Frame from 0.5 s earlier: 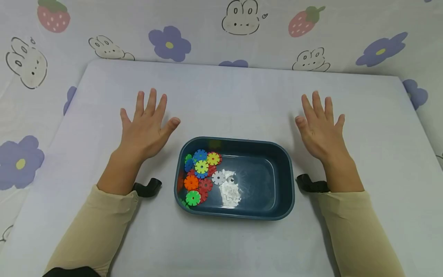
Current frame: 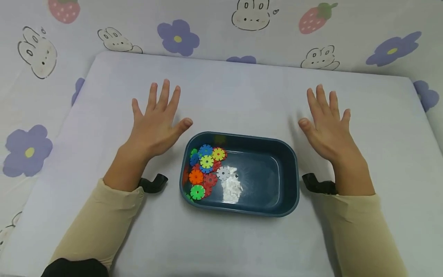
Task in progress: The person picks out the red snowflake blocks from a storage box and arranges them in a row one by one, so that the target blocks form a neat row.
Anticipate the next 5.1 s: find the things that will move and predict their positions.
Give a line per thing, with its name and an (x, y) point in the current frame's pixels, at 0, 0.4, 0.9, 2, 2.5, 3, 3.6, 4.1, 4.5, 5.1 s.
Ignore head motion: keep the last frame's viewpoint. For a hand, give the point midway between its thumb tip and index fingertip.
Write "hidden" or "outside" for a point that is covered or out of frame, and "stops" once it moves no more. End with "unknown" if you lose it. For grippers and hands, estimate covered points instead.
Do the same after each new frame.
red snowflake block: hidden hidden hidden hidden (208, 182) (207, 181) (204, 174) (202, 166) (208, 137) (258, 83)
left hand: (193, 105) (198, 124) (195, 129) (202, 140) (206, 137) (205, 135) (201, 140) stops
right hand: (299, 106) (267, 114) (213, 180) (208, 187) (211, 185) (211, 182) (212, 178) (207, 164) (211, 137) (256, 89)

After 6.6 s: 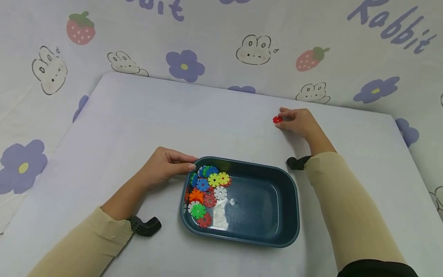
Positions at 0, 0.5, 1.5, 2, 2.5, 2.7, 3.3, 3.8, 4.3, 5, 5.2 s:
right hand: (275, 122) (275, 122) (270, 100) (226, 146) (207, 195) (204, 200) (204, 204) (206, 210) (203, 205) stops

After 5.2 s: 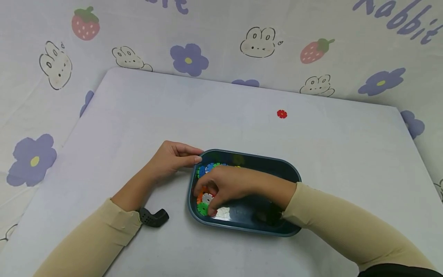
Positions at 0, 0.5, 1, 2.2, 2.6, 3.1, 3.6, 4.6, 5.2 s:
red snowflake block: hidden (211, 189) hidden (213, 181) (214, 184) (223, 156) (249, 127) (297, 111) (295, 115)
right hand: (207, 200) (211, 192) (212, 186) (214, 182) (215, 178) (223, 155) (249, 129) (292, 114) (290, 117)

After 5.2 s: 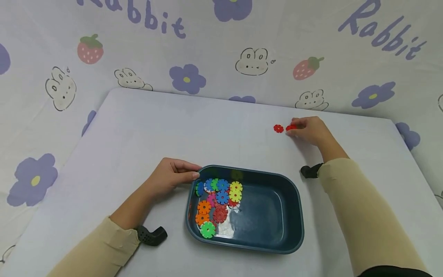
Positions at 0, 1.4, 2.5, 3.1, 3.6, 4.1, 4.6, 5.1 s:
red snowflake block: (220, 213) (220, 213) (220, 213) (216, 217) (213, 212) (212, 210) (207, 201) (207, 194)
right hand: (286, 129) (286, 130) (226, 153) (221, 214) (221, 211) (219, 209) (212, 204) (207, 195)

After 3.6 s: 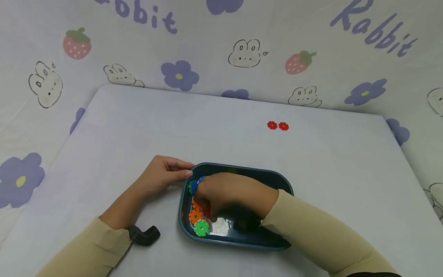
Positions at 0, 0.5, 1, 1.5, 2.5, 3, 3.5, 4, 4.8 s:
red snowflake block: (207, 211) (205, 209) (201, 200) (200, 193) (201, 193) (202, 194) (221, 171) (286, 111) (298, 126)
right hand: (214, 209) (213, 207) (205, 202) (200, 194) (203, 193) (205, 193) (222, 172) (278, 115) (292, 125)

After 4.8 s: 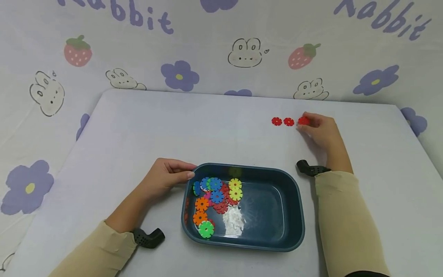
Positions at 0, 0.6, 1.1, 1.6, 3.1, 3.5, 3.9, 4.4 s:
right hand: (297, 120) (297, 122) (297, 122) (297, 122) (228, 181) (233, 198) (233, 198) (223, 192)

